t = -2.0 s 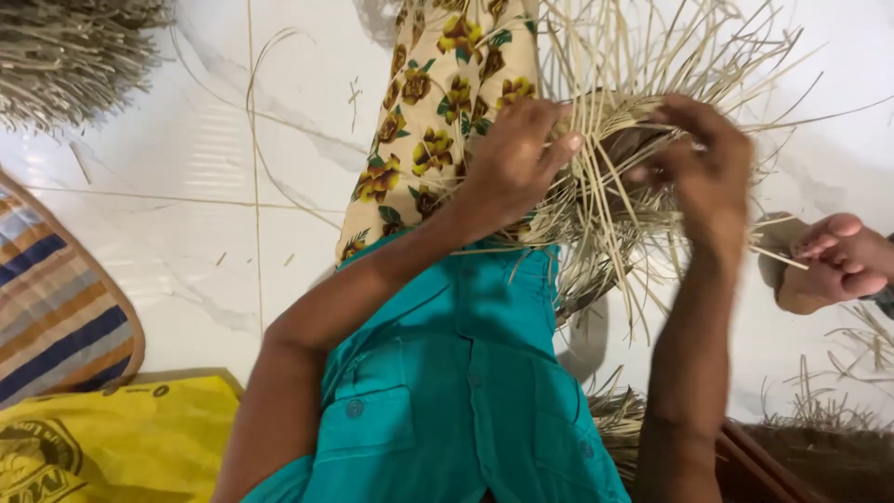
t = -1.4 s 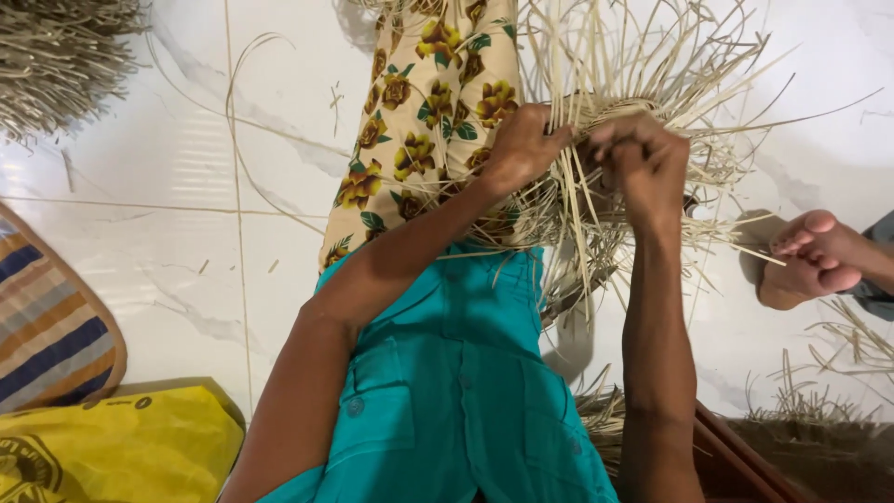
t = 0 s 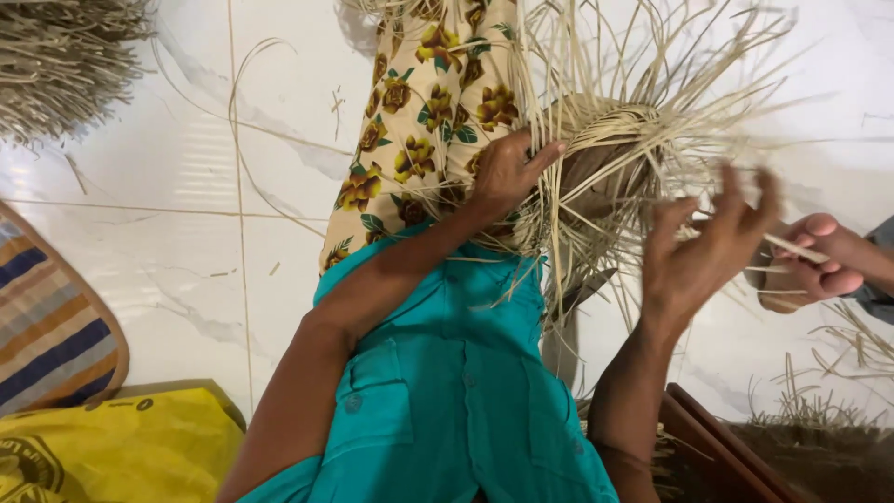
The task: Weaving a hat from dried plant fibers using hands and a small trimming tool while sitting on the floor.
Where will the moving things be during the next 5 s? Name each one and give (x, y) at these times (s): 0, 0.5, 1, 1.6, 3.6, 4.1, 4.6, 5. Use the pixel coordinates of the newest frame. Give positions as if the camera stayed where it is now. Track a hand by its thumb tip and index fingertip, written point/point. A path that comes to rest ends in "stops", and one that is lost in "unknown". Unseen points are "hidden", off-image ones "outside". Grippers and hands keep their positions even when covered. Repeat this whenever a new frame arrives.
coiled bundle of pale fibers: hidden hidden hidden hidden (390, 7) (400, 13) (410, 19) (419, 24)
thin curved fiber strand: (237, 140) (237, 140) (222, 134) (206, 128) (222, 80) (204, 109) stops
left hand: (560, 146)/(517, 165) (520, 43)/(495, 79) (230, 9)/(247, 27) (219, 158)/(224, 159) (306, 178)/(282, 172) unknown
right hand: (690, 192)/(723, 159) (515, 214)/(505, 260) (473, 226)/(481, 252) (467, 237)/(469, 250) (474, 226)/(482, 252) (472, 223)/(480, 246) (473, 227)/(477, 248) (470, 231)/(478, 248)

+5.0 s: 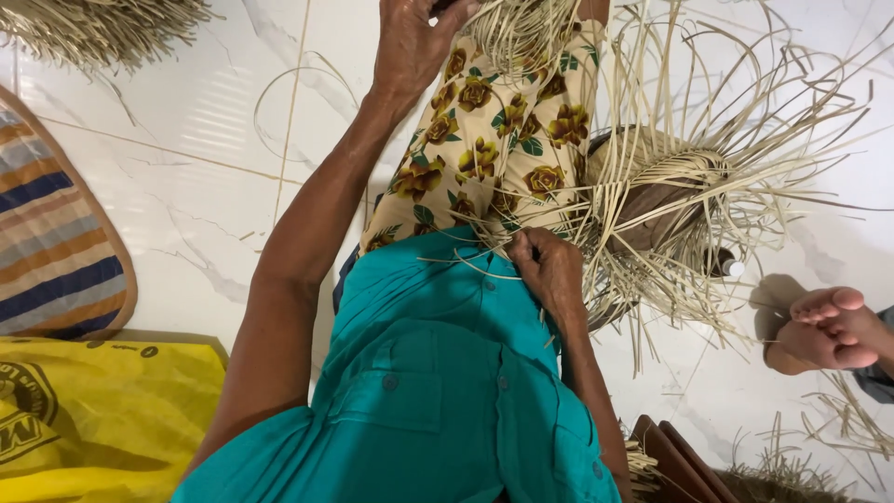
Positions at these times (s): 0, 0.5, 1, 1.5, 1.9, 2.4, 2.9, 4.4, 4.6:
long pale fiber strand: hidden hidden hidden hidden (506, 65) (541, 109) (598, 181) (670, 214) (683, 202)
left hand: (473, 9)/outside (480, 38)/(476, 30) (486, 46)/(481, 49) (462, 33)/(459, 27) (502, 68)/(501, 69) (424, 63)/(423, 30) (509, 203)/(529, 182) (608, 220)/(627, 209) (653, 220)/(684, 208)
right hand: (515, 240)/(518, 259) (516, 240)/(516, 256) (517, 239)/(516, 254) (517, 240)/(516, 254) (517, 241)/(516, 251) (519, 241)/(516, 254) (610, 232)/(621, 158) (646, 242)/(655, 236) (609, 235)/(605, 243)

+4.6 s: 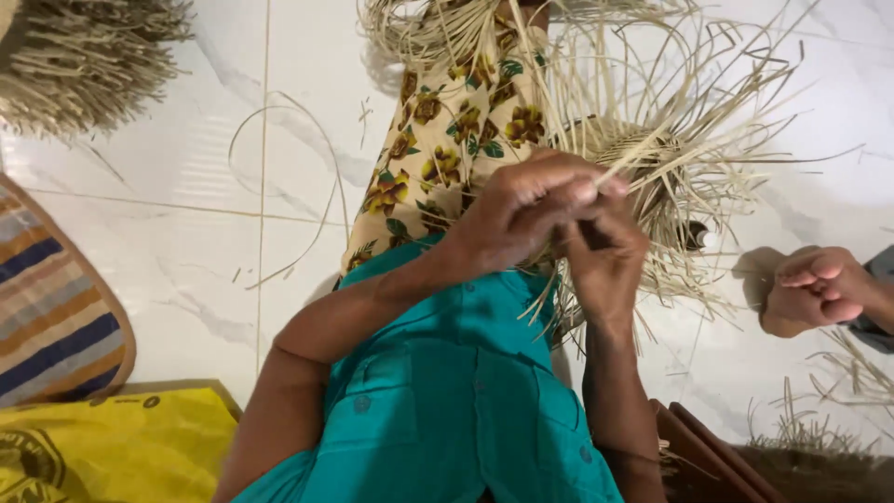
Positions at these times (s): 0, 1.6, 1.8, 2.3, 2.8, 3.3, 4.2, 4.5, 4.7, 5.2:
long pale fiber strand: (615, 170) hidden hidden (551, 184) (511, 186) (564, 172) (570, 175) hidden hidden hidden
left hand: (582, 193)/(611, 176) (429, 75)/(433, 74) (541, 162)/(563, 149) (532, 184)/(526, 186) (432, 204)/(431, 212) (557, 178)/(543, 166) (558, 168)/(557, 173) stops
right hand: (560, 214)/(557, 223) (854, 309)/(847, 297) (700, 246)/(698, 227) (593, 186)/(594, 179) (590, 172)/(594, 175) (591, 176)/(600, 176) (604, 225)/(595, 204) (585, 226)/(583, 215) (574, 223)/(557, 206) (571, 180)/(566, 166)

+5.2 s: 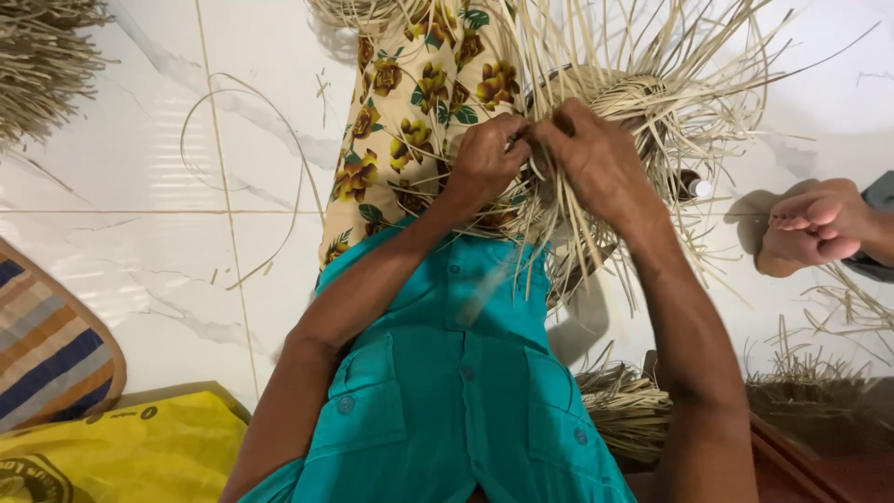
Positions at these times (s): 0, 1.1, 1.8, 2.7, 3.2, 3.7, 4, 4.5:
partly woven straw hat: (603, 129) (602, 130) (606, 130) (612, 134) (616, 132) stops
left hand: (530, 134)/(536, 139) (534, 135)/(538, 144) (536, 134)/(534, 141) (538, 139)/(534, 140) (551, 131)/(548, 142) (549, 143)/(547, 143) (555, 136)/(550, 151) (555, 140)/(539, 145)
right hand: (550, 149)/(543, 134) (541, 156)/(538, 150) (536, 131)/(538, 137) (554, 106)/(550, 111) (553, 154)/(552, 158) (561, 126)/(571, 119) (563, 143)/(582, 110) (570, 107)/(571, 111)

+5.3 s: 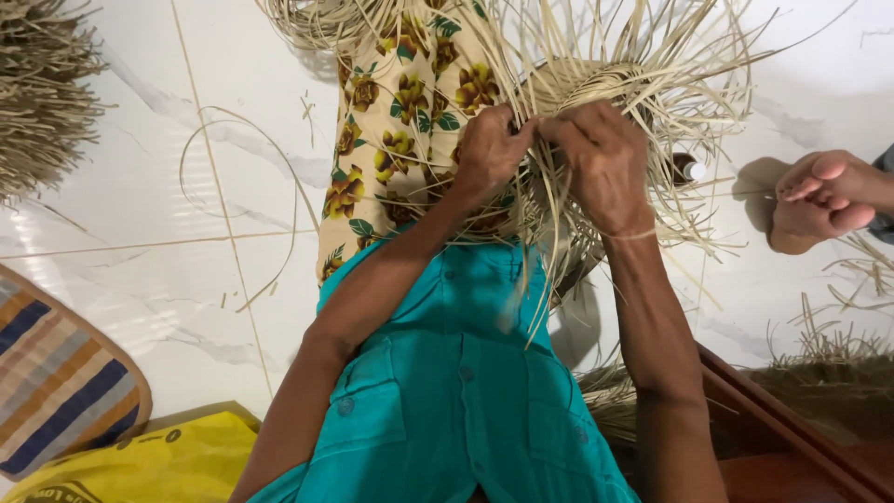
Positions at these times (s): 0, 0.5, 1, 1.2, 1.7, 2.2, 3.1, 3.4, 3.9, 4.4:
left hand: (531, 113)/(507, 141) (537, 121)/(512, 147) (544, 120)/(536, 134) (545, 122)/(540, 136) (537, 129)/(540, 122) (546, 124)/(549, 113) (548, 122)/(523, 116) (539, 105)/(527, 134) (536, 128)/(517, 131) (542, 119)/(523, 132)
right hand: (549, 128)/(545, 133) (583, 112)/(585, 103) (570, 109)/(564, 87) (561, 114)/(559, 115) (550, 126)/(545, 119) (550, 48)/(571, 45) (571, 136)/(574, 139) (553, 169)/(563, 172) (558, 174)/(558, 169) (694, 279)/(685, 247)

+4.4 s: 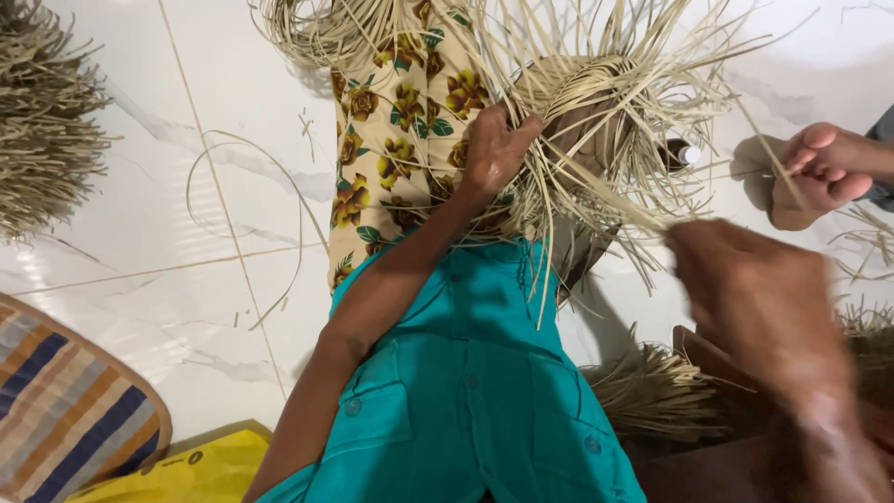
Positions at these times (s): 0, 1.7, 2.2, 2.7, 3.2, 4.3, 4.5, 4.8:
small knife: (584, 263) (584, 263) (588, 270) (668, 250) (720, 261) (613, 302) (580, 305) (570, 305)
long pale fiber strand: (629, 207) (619, 207) (595, 180) (626, 245) (699, 191) (602, 262) (578, 258) (528, 267)
left hand: (530, 119)/(512, 133) (542, 129)/(549, 136) (571, 164)/(580, 162) (598, 210)/(605, 214) (619, 218)/(621, 200) (605, 230)/(613, 237) (577, 220)/(605, 241) (479, 170)/(503, 177)
right hand: (687, 266)/(676, 234) (775, 181)/(729, 195) (593, 254)/(593, 251) (669, 249)/(679, 240) (701, 263)/(698, 249) (596, 324)/(608, 337) (578, 322)/(585, 335) (574, 315)/(587, 324)

